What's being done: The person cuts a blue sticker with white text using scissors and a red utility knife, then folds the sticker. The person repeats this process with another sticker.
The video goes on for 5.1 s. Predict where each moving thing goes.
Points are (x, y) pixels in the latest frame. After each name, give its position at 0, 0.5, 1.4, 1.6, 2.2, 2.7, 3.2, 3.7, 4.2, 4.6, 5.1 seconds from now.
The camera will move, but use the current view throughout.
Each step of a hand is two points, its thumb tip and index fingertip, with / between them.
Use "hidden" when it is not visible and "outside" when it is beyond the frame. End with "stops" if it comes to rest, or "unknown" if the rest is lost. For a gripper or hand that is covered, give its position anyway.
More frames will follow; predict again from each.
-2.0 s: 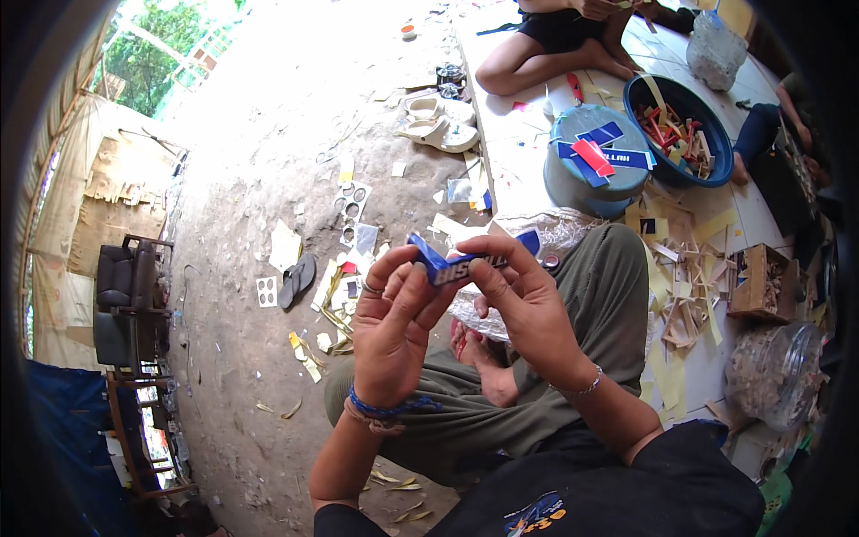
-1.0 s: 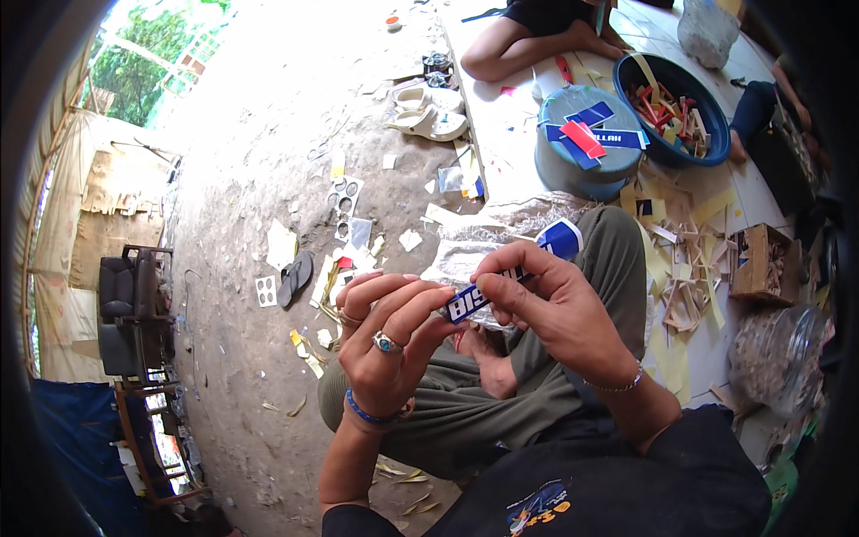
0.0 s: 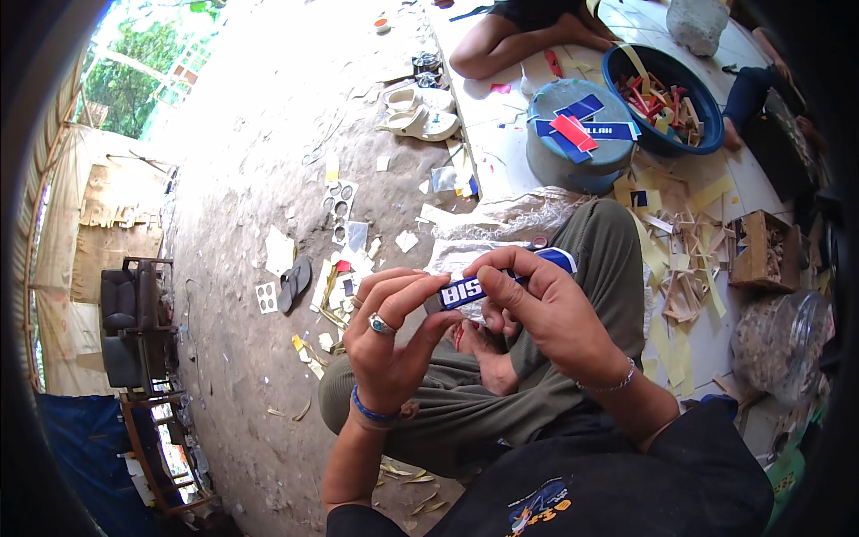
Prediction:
blue BISMILLAH sticker on a wooden piece: (494, 282) (428, 343) (379, 371) (383, 355) (384, 359) (407, 352) (385, 366) (418, 329) (430, 329) (437, 331) (449, 337)
red utility knife: hidden hidden (611, 280) (612, 281) (548, 292) (504, 338) (506, 327) (522, 313) (540, 302) (540, 303) (536, 311)
left hand: (451, 309)/(438, 274) (343, 315)/(337, 268) (312, 338)/(336, 269) (313, 335)/(326, 281) (332, 318)/(371, 273) (344, 338)/(354, 296) (353, 330)/(374, 289) (376, 331)/(403, 291) (388, 330)/(412, 288) (398, 331)/(419, 290) (405, 336)/(429, 291)
right hand: (483, 277)/(465, 266) (654, 249)/(649, 241) (612, 298)/(623, 281) (614, 297)/(625, 286) (534, 333)/(539, 282) (483, 342)/(459, 303) (504, 346)/(487, 320) (492, 364)/(485, 305) (501, 351)/(505, 284) (495, 348)/(504, 278) (494, 340)/(492, 283)

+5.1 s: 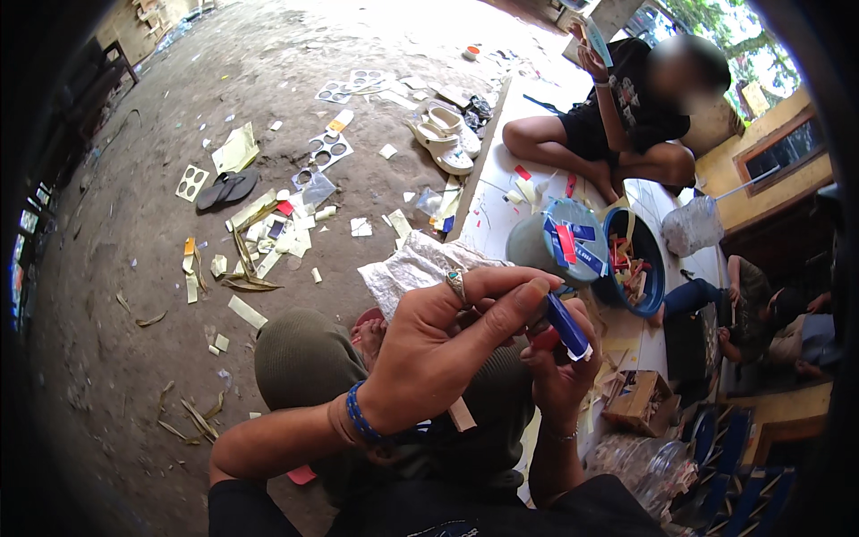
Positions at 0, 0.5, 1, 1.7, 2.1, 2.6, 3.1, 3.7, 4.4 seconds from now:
blue BISMILLAH sticker on a wooden piece: (558, 318) (537, 295) (538, 294) (521, 300) (488, 324) (476, 335) (504, 366) (555, 391) (361, 193)
red utility knife: (544, 341) (552, 340) hidden hidden hidden (529, 377) stops
left hand: (523, 301)/(547, 279) (509, 277)/(528, 260) (511, 287)/(525, 257) (503, 310)/(521, 272) (502, 299)/(511, 257) (508, 289)/(506, 249) (490, 288)/(500, 248) (494, 376)/(492, 316) (282, 204)/(284, 175)
right hand: (512, 348)/(547, 302) (523, 351)/(553, 309) (510, 361)/(518, 350) (530, 318)/(542, 290) (526, 308)/(538, 282) (529, 316)/(534, 278) (534, 299)/(536, 275) (521, 351)/(496, 307) (456, 331)/(469, 318)

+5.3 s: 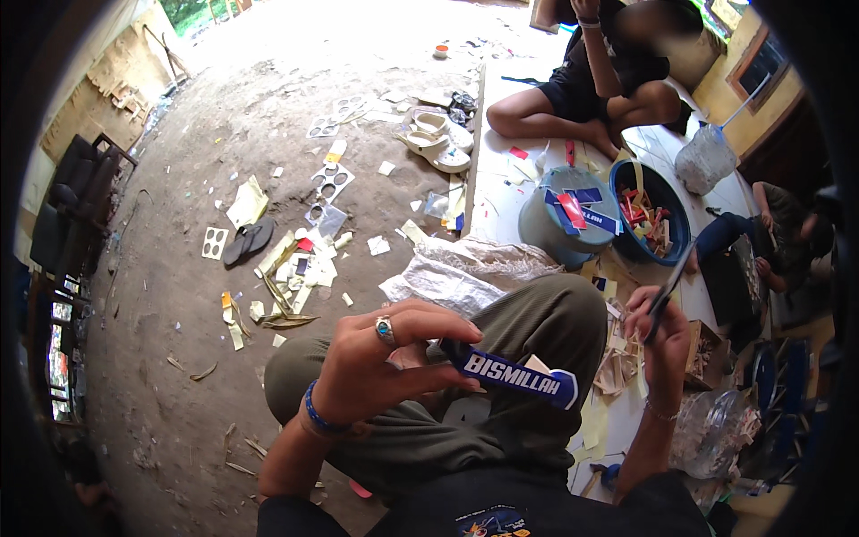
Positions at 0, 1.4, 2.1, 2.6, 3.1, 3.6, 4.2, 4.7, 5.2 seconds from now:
blue BISMILLAH sticker on a wooden piece: (513, 375) (507, 363) (507, 364) (505, 372) (508, 384) (515, 377) (523, 356) (517, 354) (476, 351)
scissors with black and red handles: (664, 298) (526, 370) (525, 376) (527, 375) (524, 378) (570, 287) (482, 302) (521, 277) (521, 277)
left hand: (464, 380)/(468, 333) (472, 381)/(450, 311) (475, 374)/(456, 315) (477, 376)/(456, 319) (478, 388)/(465, 325) (471, 383)/(481, 338) (460, 354)/(458, 318) (464, 361)/(463, 300) (449, 355)/(460, 311)
right hand: (632, 327)/(637, 318) (543, 393)/(571, 363) (556, 394)/(580, 360) (551, 398)/(580, 362) (549, 398)/(575, 361) (542, 303)/(563, 284) (492, 315)/(498, 304) (506, 303)/(493, 318) (470, 326)/(457, 358)

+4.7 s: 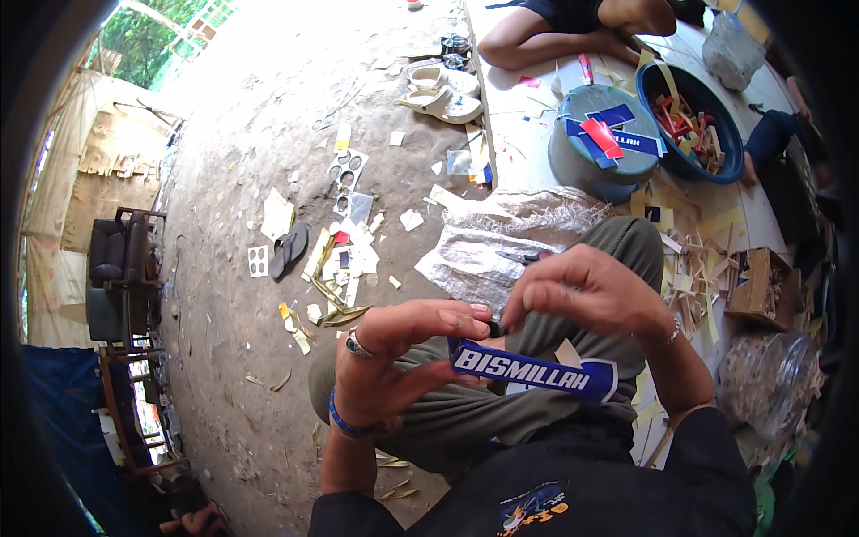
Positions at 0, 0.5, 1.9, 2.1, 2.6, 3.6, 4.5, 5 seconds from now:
blue BISMILLAH sticker on a wooden piece: (529, 371) (488, 363) (505, 309) (501, 326) (481, 302) (488, 300) (486, 301) (493, 311)
left hand: (472, 379)/(448, 323) (463, 366)/(460, 323) (449, 343)/(446, 311) (480, 364)/(484, 332) (470, 341)/(469, 313) (481, 336)/(471, 312) (462, 327)/(479, 300) (464, 335)/(485, 307)
right hand: (520, 296)/(514, 309) (472, 341)/(471, 370) (531, 325)/(518, 294) (520, 328)/(502, 302) (512, 319)/(501, 295) (505, 309)/(503, 310) (513, 303)/(504, 286) (517, 311)/(509, 301)

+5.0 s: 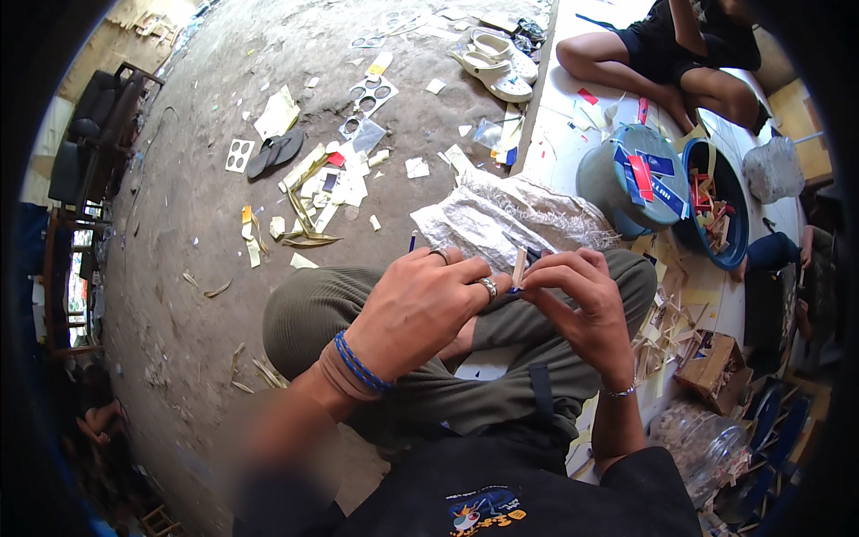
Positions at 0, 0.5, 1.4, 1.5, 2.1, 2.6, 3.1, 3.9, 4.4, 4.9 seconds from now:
blue BISMILLAH sticker on a wooden piece: (510, 289) (512, 298) (517, 331) (517, 332) (479, 246) (375, 218) (366, 214) (349, 218) (288, 219) (299, 204)
left hand: (471, 303)/(503, 282) (480, 311)/(503, 289) (492, 329)/(493, 315) (494, 324)/(495, 310) (476, 247)/(446, 170) (343, 197)/(354, 143) (341, 199)/(354, 150) (379, 265)/(346, 177) (327, 253)/(277, 177) (336, 243)/(284, 164)
right hand: (530, 298)/(531, 285) (532, 303)/(535, 290) (522, 314)/(506, 300) (519, 315)/(507, 303) (514, 280)/(511, 255) (671, 292)/(673, 282) (539, 297)/(538, 277) (501, 336)/(488, 294) (585, 162)/(566, 151) (632, 160)/(615, 153)

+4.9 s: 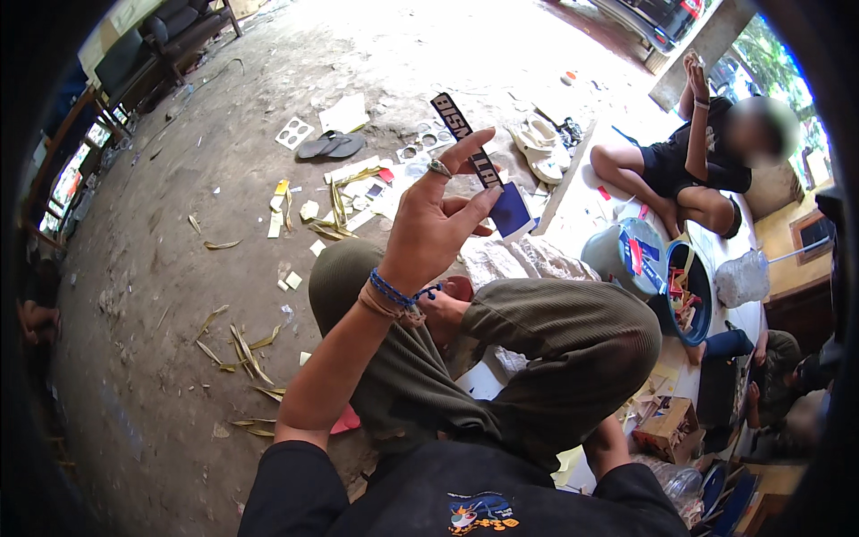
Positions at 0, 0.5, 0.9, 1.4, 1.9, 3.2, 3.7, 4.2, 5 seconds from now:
blue BISMILLAH sticker on a wooden piece: (481, 161) (433, 170) (486, 186) (513, 210) (514, 216) (501, 211) (500, 209) (501, 214) (512, 220)
scissors with black and red handles: hidden hidden (604, 280) (538, 307) (517, 305) (508, 308) (508, 308) (506, 308) (578, 265)
left hand: (494, 196)/(483, 133) (452, 206)/(436, 144) (498, 223)/(477, 155) (515, 269)/(506, 180) (509, 274)/(501, 177) (506, 271)/(484, 173) (503, 270)/(484, 172) (503, 270)/(483, 175) (513, 270)/(493, 180)
right hand: (633, 239)/(621, 234) (645, 289)/(633, 283) (623, 282)/(609, 272) (534, 324)/(519, 312) (500, 347)/(506, 323) (500, 348)/(509, 329) (499, 347)/(511, 334) (496, 347)/(507, 342) (555, 277)/(546, 266)

